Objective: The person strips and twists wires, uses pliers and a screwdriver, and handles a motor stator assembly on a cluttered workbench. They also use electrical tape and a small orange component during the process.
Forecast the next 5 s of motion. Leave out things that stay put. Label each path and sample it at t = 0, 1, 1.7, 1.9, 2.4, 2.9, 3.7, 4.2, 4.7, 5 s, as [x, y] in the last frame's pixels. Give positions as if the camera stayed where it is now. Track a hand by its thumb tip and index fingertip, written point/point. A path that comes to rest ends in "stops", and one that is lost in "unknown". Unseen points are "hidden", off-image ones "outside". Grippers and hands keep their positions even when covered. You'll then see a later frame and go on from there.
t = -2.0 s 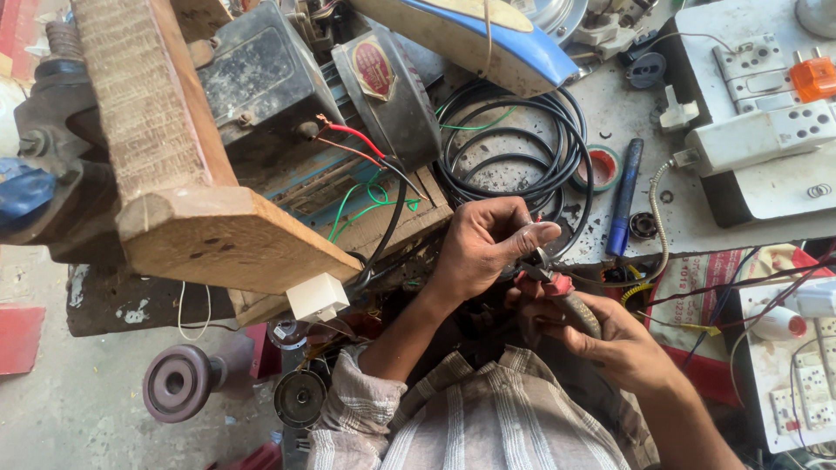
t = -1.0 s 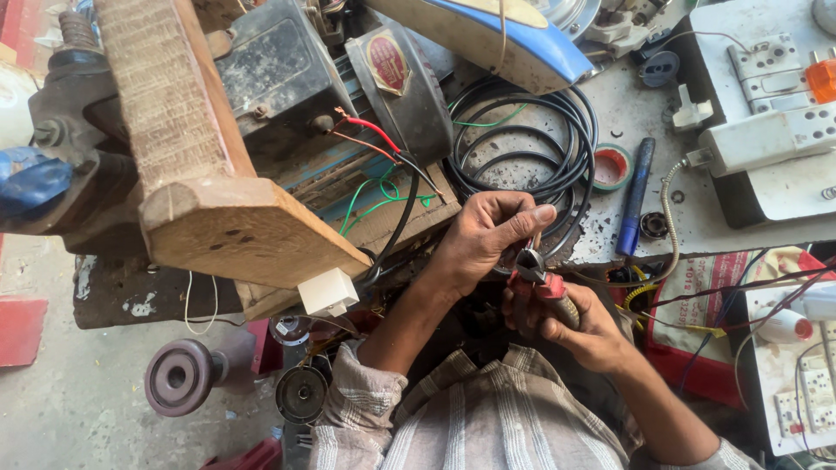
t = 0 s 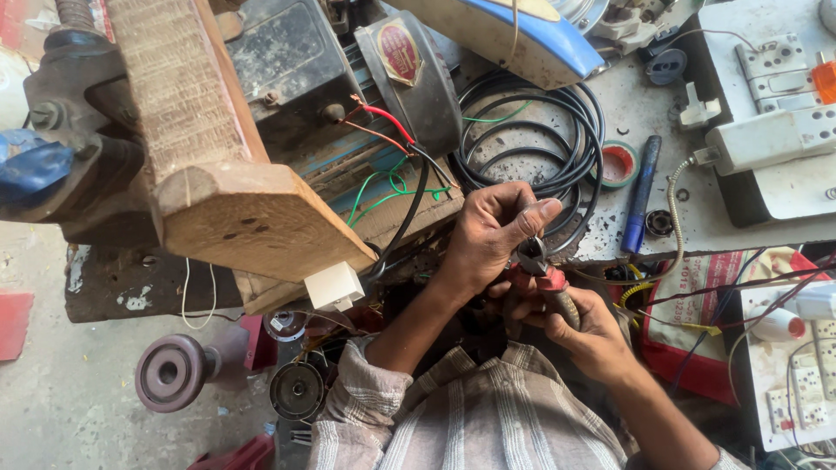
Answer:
red-handled cutting pliers: [550, 285] [545, 282] [543, 288] [546, 287] [606, 235] [591, 197] [608, 208] [609, 330] [591, 314] [613, 264]
left hand: [551, 205]/[528, 232] [542, 204]/[522, 230] [552, 206]/[528, 230] [551, 203]/[536, 228] [547, 201]/[538, 196] [562, 270]/[546, 251] [538, 269]/[535, 267] [536, 235]/[516, 230] [536, 241]/[521, 233] [537, 249]/[520, 242]
right hand: [554, 321]/[521, 291] [538, 315]/[524, 301] [523, 299]/[537, 289] [527, 311]/[551, 289] [576, 255]/[594, 219] [557, 230]/[561, 218] [559, 240]/[562, 224] [642, 362]/[577, 310] [568, 339]/[611, 295] [622, 313]/[624, 272]

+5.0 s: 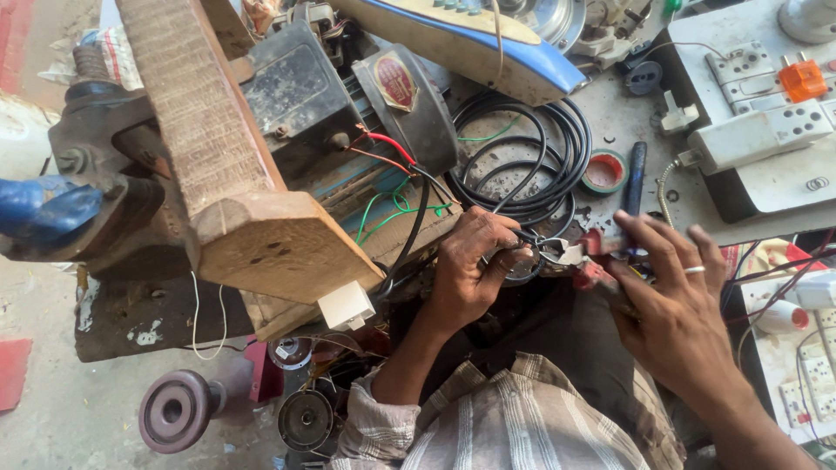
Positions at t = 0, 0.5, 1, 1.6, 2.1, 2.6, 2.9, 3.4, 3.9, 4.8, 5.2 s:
red-handled cutting pliers: [601, 261] [593, 273] [589, 285] [586, 281] [567, 280] [558, 228] [548, 220] [540, 213] [537, 226] [540, 257] [536, 248]
left hand: [529, 251]/[513, 245] [526, 263]/[517, 256] [528, 267]/[515, 260] [520, 267]/[504, 261] [514, 262]/[499, 259] [499, 243]/[496, 240] [499, 246]/[483, 238] [489, 249]/[494, 236] [470, 243]/[485, 237] [479, 251]/[477, 245] [477, 249]/[477, 244]
right hand: [614, 306]/[612, 267] [598, 316]/[592, 275] [586, 334]/[575, 291] [582, 322]/[577, 264] [619, 275]/[554, 311] [524, 259]/[539, 227] [518, 250]/[531, 227] [512, 240]/[528, 217] [520, 249]/[523, 223] [545, 286]/[548, 255] [544, 279]/[547, 248]

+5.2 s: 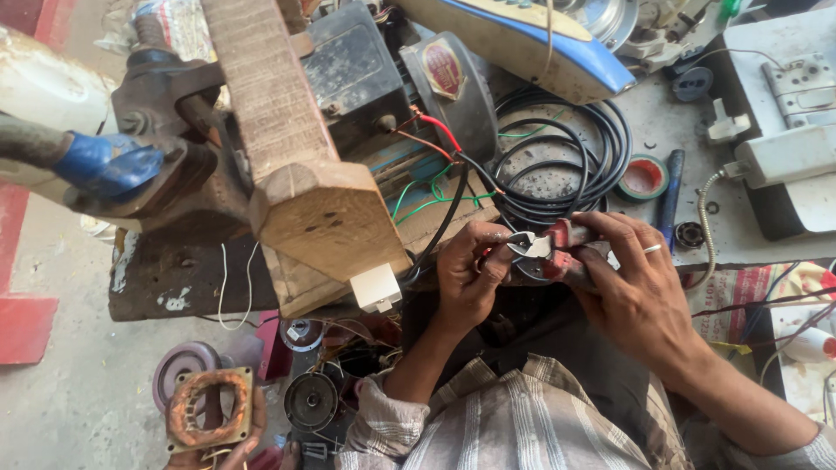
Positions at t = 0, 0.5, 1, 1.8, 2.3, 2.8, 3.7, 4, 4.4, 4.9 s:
red-handled cutting pliers: [568, 252] [574, 242] [603, 244] [590, 244] [578, 243] [578, 250] [581, 257] [613, 214] [589, 128] [615, 134]
coiled black cable: [559, 157] [548, 155] [536, 164] [557, 155] [552, 156] [553, 158] [558, 158] [557, 158] [545, 173] [555, 177]
left hand: [509, 247]/[510, 241] [504, 249]/[525, 227] [489, 229]/[497, 215] [508, 239]/[503, 234] [505, 238]/[512, 229] [511, 242]/[515, 229] [512, 253]/[531, 245] [502, 235]/[511, 212] [497, 222]/[500, 217] [506, 230]/[518, 229]
right hand: [573, 283]/[580, 252] [589, 263]/[601, 249] [586, 272]/[579, 252] [590, 277]/[601, 251] [585, 276]/[593, 251] [583, 273]/[591, 244] [589, 285]/[587, 263] [603, 263]/[599, 226] [572, 172]/[596, 134] outside

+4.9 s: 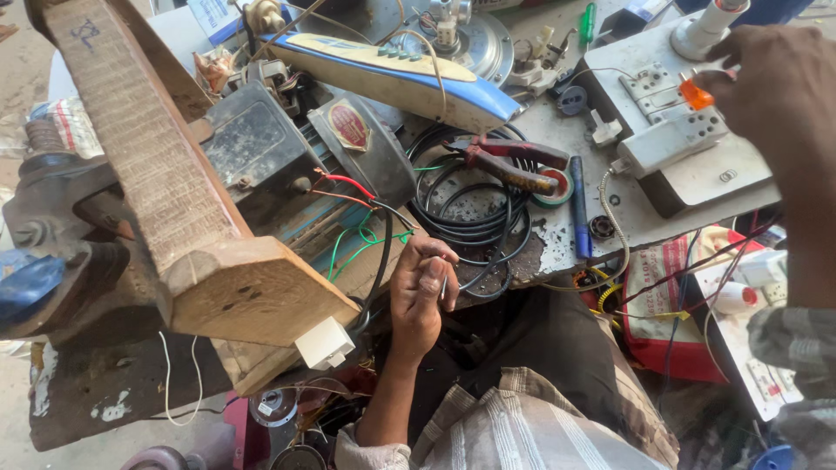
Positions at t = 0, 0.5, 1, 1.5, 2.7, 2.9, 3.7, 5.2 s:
coiled black cable: [470, 202] [467, 207] [469, 197] [468, 192] [468, 183] [474, 194] stops
orange electrical plug: [696, 93] [699, 71] [488, 215] [496, 216] [474, 208] [474, 192] [479, 185] [483, 184]
green-handled screwdriver: [587, 27] [587, 27] [587, 27] [587, 27] [587, 27] [587, 27] [581, 5] [512, 197]
left hand: [438, 259]/[450, 256] [425, 296]/[466, 263] [444, 292]/[457, 235] [492, 228]/[480, 212] [490, 232]/[472, 190] [481, 200]/[476, 176] [489, 199]/[467, 181] [494, 190]/[480, 189]
right hand: [696, 85]/[714, 60] [684, 86]/[701, 62] [497, 218]/[492, 179] [503, 224]/[502, 194] [495, 240]/[485, 207] [533, 206]/[521, 183] [583, 15]/[603, 9] [516, 214]/[523, 215]

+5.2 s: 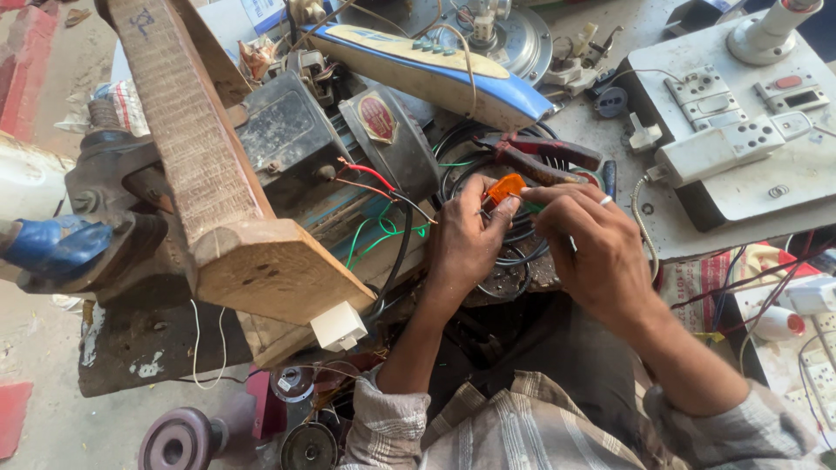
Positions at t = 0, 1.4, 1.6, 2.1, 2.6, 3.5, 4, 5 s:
coiled black cable: [499, 196] [500, 197] [496, 188] [488, 177] [504, 188] [504, 191] [500, 188] [511, 210]
green-handled screwdriver: [536, 204] [541, 205] [527, 196] [528, 195] [551, 192] [558, 186] [574, 183] [562, 183]
left hand: [519, 195]/[506, 193] [509, 194]/[497, 176] [505, 191]/[490, 180] [505, 194]/[493, 186] [518, 190]/[497, 184] [519, 194]/[500, 184] [521, 193]/[497, 190] [517, 192]/[503, 193]
right hand: [539, 222]/[545, 223] [528, 204]/[535, 211] [518, 200]/[523, 213] [546, 210]/[557, 204] [533, 212]/[537, 193] [540, 210]/[546, 167] [545, 216]/[532, 181] [547, 178]/[547, 155]

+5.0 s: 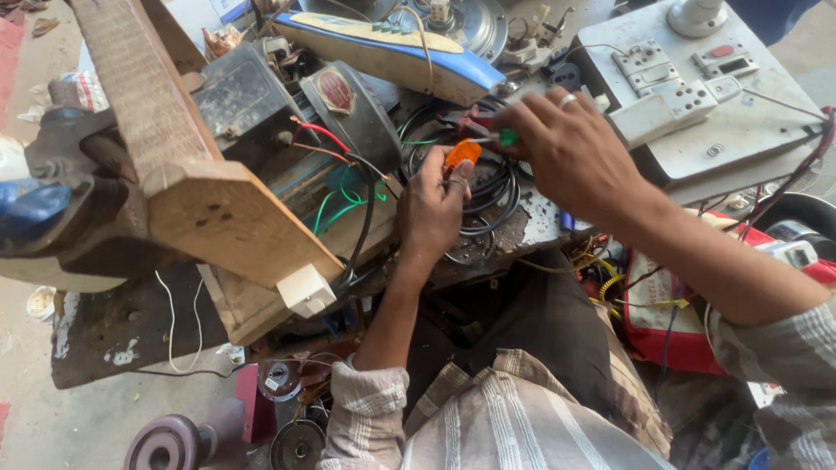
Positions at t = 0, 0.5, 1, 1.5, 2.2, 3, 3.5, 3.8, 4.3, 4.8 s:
coiled black cable: [468, 176] [468, 197] [483, 209] [460, 190] [473, 197] stops
green-handled screwdriver: [504, 137] [483, 166] [525, 202] [575, 245] [602, 380] hidden hidden hidden hidden hidden
left hand: [470, 156]/[461, 161] [464, 165]/[465, 165] [449, 168]/[446, 153] [446, 167]/[459, 161] [451, 169]/[465, 165] stops
right hand: [498, 140]/[496, 119] [478, 181]/[456, 159] [489, 172]/[456, 156] [549, 230]/[520, 202] [601, 387]/[570, 370] [584, 251]/[580, 227] [550, 234]/[552, 221] [538, 243]/[535, 234] [571, 217]/[573, 211] [575, 216]/[576, 209]

